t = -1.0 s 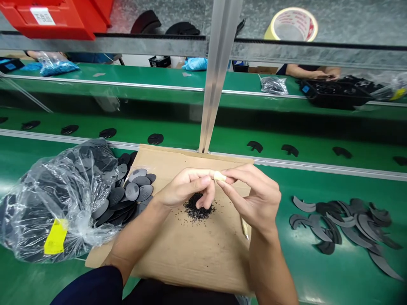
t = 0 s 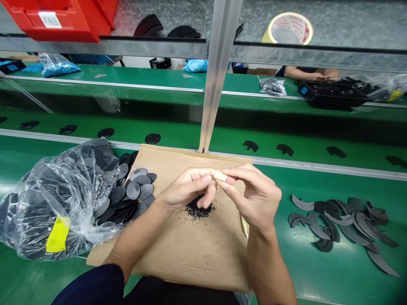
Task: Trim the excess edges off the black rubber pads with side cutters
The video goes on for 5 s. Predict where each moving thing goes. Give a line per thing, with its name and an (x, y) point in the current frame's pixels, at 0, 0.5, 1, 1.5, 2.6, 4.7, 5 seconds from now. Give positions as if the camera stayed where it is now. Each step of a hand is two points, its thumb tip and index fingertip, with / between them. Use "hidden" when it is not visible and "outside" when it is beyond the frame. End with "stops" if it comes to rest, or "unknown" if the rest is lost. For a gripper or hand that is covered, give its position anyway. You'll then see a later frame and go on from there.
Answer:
left hand: (213, 174)/(229, 188) (223, 180)/(226, 172) (232, 193)/(228, 167) (235, 202)/(230, 165) (224, 195)/(239, 178) (188, 266)/(192, 196) (176, 187)/(184, 163)
right hand: (220, 178)/(221, 173) (222, 169)/(223, 166) (224, 164)/(220, 163) (226, 165)/(222, 162) (229, 168)/(228, 159) (161, 229)/(174, 178) (179, 190)/(167, 182)

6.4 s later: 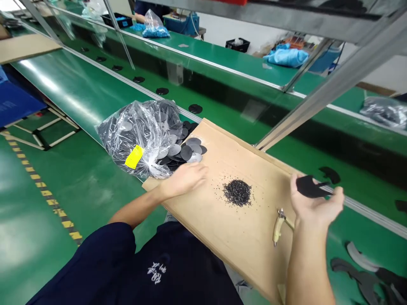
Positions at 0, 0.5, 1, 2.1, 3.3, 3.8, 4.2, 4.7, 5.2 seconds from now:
black crescent rubber pad: (310, 187) (262, 193) (252, 211) (252, 206) (248, 207) (248, 208) (250, 209) (250, 209) (247, 206)
black oval rubber pad: hidden (208, 187) (238, 198) (238, 198) (237, 205) (237, 208) (238, 208) (238, 207) (235, 204)
left hand: (204, 179)/(204, 177) (210, 182)/(203, 183) (243, 191)/(246, 189) (241, 194)/(243, 189) (242, 213)/(251, 205) (242, 212)/(255, 207) (242, 213)/(255, 209) (244, 215)/(254, 207) (242, 211)/(247, 206)
right hand: (326, 182)/(312, 183) (253, 190)/(258, 186) (239, 200)/(238, 191) (242, 200)/(239, 198) (241, 213)/(238, 205) (241, 214)/(240, 205) (242, 215)/(240, 207) (244, 214)/(242, 209) (247, 212)/(250, 203)

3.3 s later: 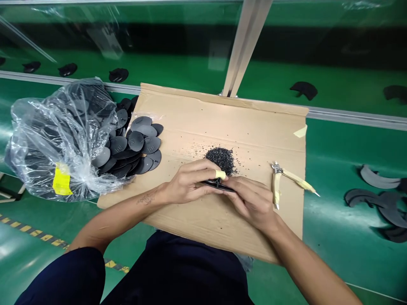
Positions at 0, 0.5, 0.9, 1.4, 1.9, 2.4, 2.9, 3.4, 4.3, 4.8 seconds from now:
side cutters with yellow handles: (283, 175) (283, 175) (283, 175) (283, 175) (283, 175) (278, 174) (244, 179) (243, 183) (246, 180) (261, 190)
black crescent rubber pad: (219, 186) (220, 189) (221, 190) (220, 190) (214, 184) (210, 176) (212, 174) (215, 178) (212, 173) (220, 178)
black oval rubber pad: (213, 183) (214, 186) (215, 187) (214, 186) (210, 182) (207, 175) (207, 173) (211, 176) (207, 171) (217, 175)
left hand: (222, 192)/(231, 176) (222, 190)/(235, 177) (222, 191)/(237, 181) (223, 195)/(234, 179) (223, 188)/(226, 178) (220, 180)/(221, 170) (221, 180)/(221, 169) (223, 184)/(222, 173) (220, 175)/(217, 164) (210, 173)/(224, 170)
right hand: (223, 189)/(216, 182) (224, 190)/(217, 181) (226, 191)/(218, 183) (227, 190)/(221, 185) (231, 185)/(231, 171) (275, 181)/(273, 163) (232, 182)/(230, 165) (232, 184)/(230, 170) (233, 181)/(234, 170) (245, 184)/(243, 174)

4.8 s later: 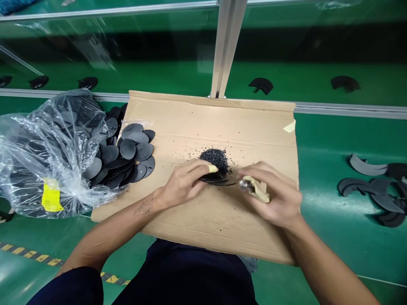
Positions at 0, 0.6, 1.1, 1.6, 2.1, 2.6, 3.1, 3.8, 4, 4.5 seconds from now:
side cutters with yellow handles: (254, 187) (241, 181) (240, 182) (244, 170) (263, 152) (265, 160) (263, 161) (260, 157) stops
black crescent rubber pad: (214, 179) (218, 183) (219, 184) (215, 175) (197, 95) (192, 87) (175, 83) stops
black oval rubber pad: (211, 176) (213, 182) (214, 182) (211, 175) (193, 95) (189, 88) (174, 85) stops
black crescent rubber pad: (261, 85) (261, 85) (261, 85) (261, 85) (261, 85) (261, 85) (261, 85) (280, 154) (268, 168) (250, 183)
left hand: (204, 174)/(217, 171) (210, 180)/(220, 174) (212, 182)/(221, 176) (212, 178)/(216, 170) (189, 95)/(195, 95) (193, 89)/(190, 82) (244, 106)/(233, 110) (265, 146)/(258, 146) (180, 136)/(179, 137) (175, 133)/(170, 128)
right hand: (238, 183)/(235, 173) (235, 177)/(230, 168) (237, 176)/(231, 171) (238, 170)/(238, 158) (260, 154)/(255, 147) (258, 158)/(257, 155) (253, 161)/(256, 157) (270, 155)/(273, 138) (256, 165)/(252, 159) (245, 174)/(238, 166)

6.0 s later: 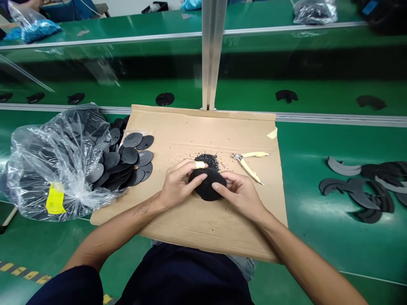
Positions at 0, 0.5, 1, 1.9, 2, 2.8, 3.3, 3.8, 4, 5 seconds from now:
side cutters with yellow handles: (246, 161) (246, 161) (246, 161) (246, 161) (246, 161) (246, 161) (246, 161) (246, 161) (242, 159) (225, 180)
black crescent rubber pad: (210, 186) (207, 186) (209, 190) (211, 190) (210, 190) (211, 195) (212, 194) (202, 186) (202, 182) (202, 182)
black oval rubber pad: (202, 179) (200, 180) (203, 184) (201, 187) (202, 187) (202, 191) (203, 191) (195, 183) (195, 179) (196, 179)
left hand: (206, 174)/(208, 166) (205, 172)/(205, 166) (209, 178)/(210, 170) (207, 189)/(213, 180) (206, 191)/(213, 181) (204, 190)/(213, 182) (208, 192)/(215, 181) (208, 185)/(207, 178) (204, 179)/(205, 174) (207, 184)/(208, 174)
right hand: (211, 184)/(210, 183) (206, 187)/(209, 186) (206, 184)/(216, 193) (213, 189)/(203, 181) (214, 190)/(203, 180) (215, 192)/(204, 182) (215, 191)/(205, 183) (221, 180)/(220, 166) (239, 169)/(244, 149) (220, 184)/(214, 168)

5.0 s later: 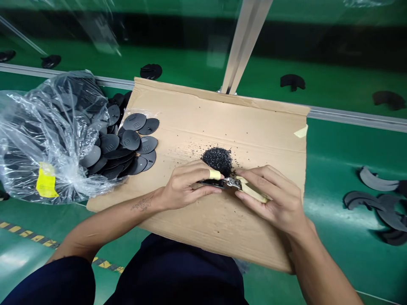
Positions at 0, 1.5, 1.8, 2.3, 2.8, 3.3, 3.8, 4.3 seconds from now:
side cutters with yellow handles: (245, 186) (248, 204) (252, 201) (240, 209) (247, 185) (246, 185) (242, 182) (254, 193)
black crescent rubber pad: (214, 183) (214, 215) (225, 189) (224, 186) (224, 187) (225, 187) (229, 186) (231, 187)
black oval rubber pad: (210, 181) (210, 212) (221, 187) (220, 183) (218, 182) (219, 183) (224, 184) (226, 184)
left hand: (223, 189)/(225, 177) (227, 209)/(223, 206) (226, 204)/(230, 189) (213, 179)/(228, 177) (212, 179)/(229, 174) (216, 181)/(228, 177) (217, 184)/(231, 175) (224, 183)/(234, 179)
right hand: (236, 189)/(234, 171) (230, 207)/(232, 197) (233, 194)/(237, 189) (234, 197)/(235, 193) (244, 181)/(241, 173) (244, 179)/(237, 173) (246, 175)/(238, 170) (243, 186)/(242, 184)

